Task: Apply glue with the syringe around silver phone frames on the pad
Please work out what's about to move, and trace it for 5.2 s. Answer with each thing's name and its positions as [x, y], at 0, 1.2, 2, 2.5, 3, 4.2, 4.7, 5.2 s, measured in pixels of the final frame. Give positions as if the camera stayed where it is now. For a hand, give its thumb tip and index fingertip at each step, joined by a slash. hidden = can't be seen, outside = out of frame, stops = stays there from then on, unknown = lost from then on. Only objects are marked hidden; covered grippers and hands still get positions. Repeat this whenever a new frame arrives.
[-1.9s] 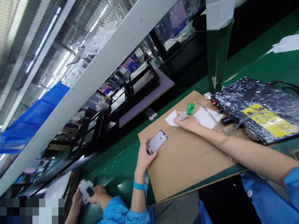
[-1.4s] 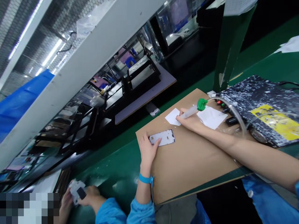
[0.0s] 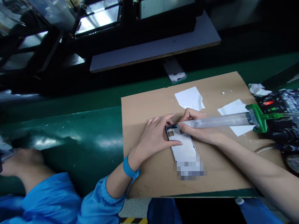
clear glue syringe with green cap: [222, 121] [222, 121] [224, 122] [225, 123] [227, 121] [231, 118] [231, 117] [229, 116]
right hand: [177, 125]/[186, 125] [177, 124]/[187, 125] [177, 125]/[188, 125] [178, 125]/[189, 125] [181, 124]/[190, 124] [180, 122]/[192, 123] stops

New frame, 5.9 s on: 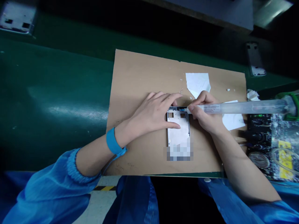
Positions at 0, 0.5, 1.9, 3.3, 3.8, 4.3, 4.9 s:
clear glue syringe with green cap: [243, 108] [242, 109] [239, 111] [240, 104] [245, 104] [243, 101] [225, 90]
silver phone frame: [19, 15] [19, 15] [19, 15] [19, 15] [19, 15] [88, 6] [159, 102]
left hand: [178, 126]/[182, 99] [177, 127]/[181, 99] [178, 126]/[182, 99] [175, 126]/[179, 97] [164, 116]/[158, 74] [92, 29]/[73, 13] [133, 109]/[136, 82]
right hand: [185, 105]/[195, 109] [184, 106]/[193, 110] [183, 106]/[191, 109] [193, 99]/[198, 105] [213, 85]/[211, 98] [226, 80]/[220, 92] [204, 90]/[209, 95]

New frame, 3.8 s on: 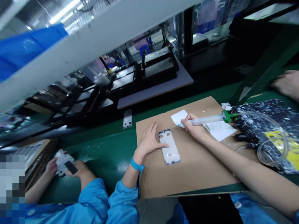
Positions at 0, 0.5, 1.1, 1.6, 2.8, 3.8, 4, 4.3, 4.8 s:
clear glue syringe with green cap: [207, 120] [207, 118] [198, 114] [201, 114] [201, 127] stops
silver phone frame: [169, 147] [163, 102] stops
silver phone frame: [128, 118] [127, 115] [157, 138] [170, 140] [181, 155] stops
left hand: [170, 145]/[159, 122] [129, 118]/[123, 117] [152, 146]/[149, 132] [167, 139]/[157, 128] [181, 148]/[176, 131] stops
right hand: [180, 119]/[187, 124] [185, 114]/[190, 119] [184, 120]/[190, 121] [186, 120]/[192, 121] [175, 136]/[182, 135] stops

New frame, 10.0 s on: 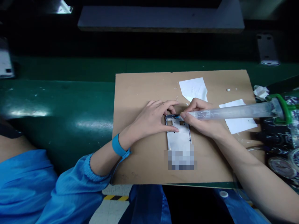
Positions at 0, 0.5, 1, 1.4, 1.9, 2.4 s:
clear glue syringe with green cap: [234, 113] [233, 113] [232, 113] [235, 110] [233, 106] [259, 104]
silver phone frame: [179, 142] [180, 142] [180, 142] [178, 142] [152, 113] [133, 55]
left hand: [179, 131]/[180, 106] [179, 131]/[180, 106] [179, 131]/[180, 106] [181, 136]/[180, 106] [148, 106]/[131, 74] [90, 84]/[78, 77]
right hand: [179, 114]/[190, 116] [178, 113]/[190, 115] [178, 114]/[189, 115] [180, 112]/[191, 115] [192, 101]/[198, 113] [217, 90]/[219, 99]

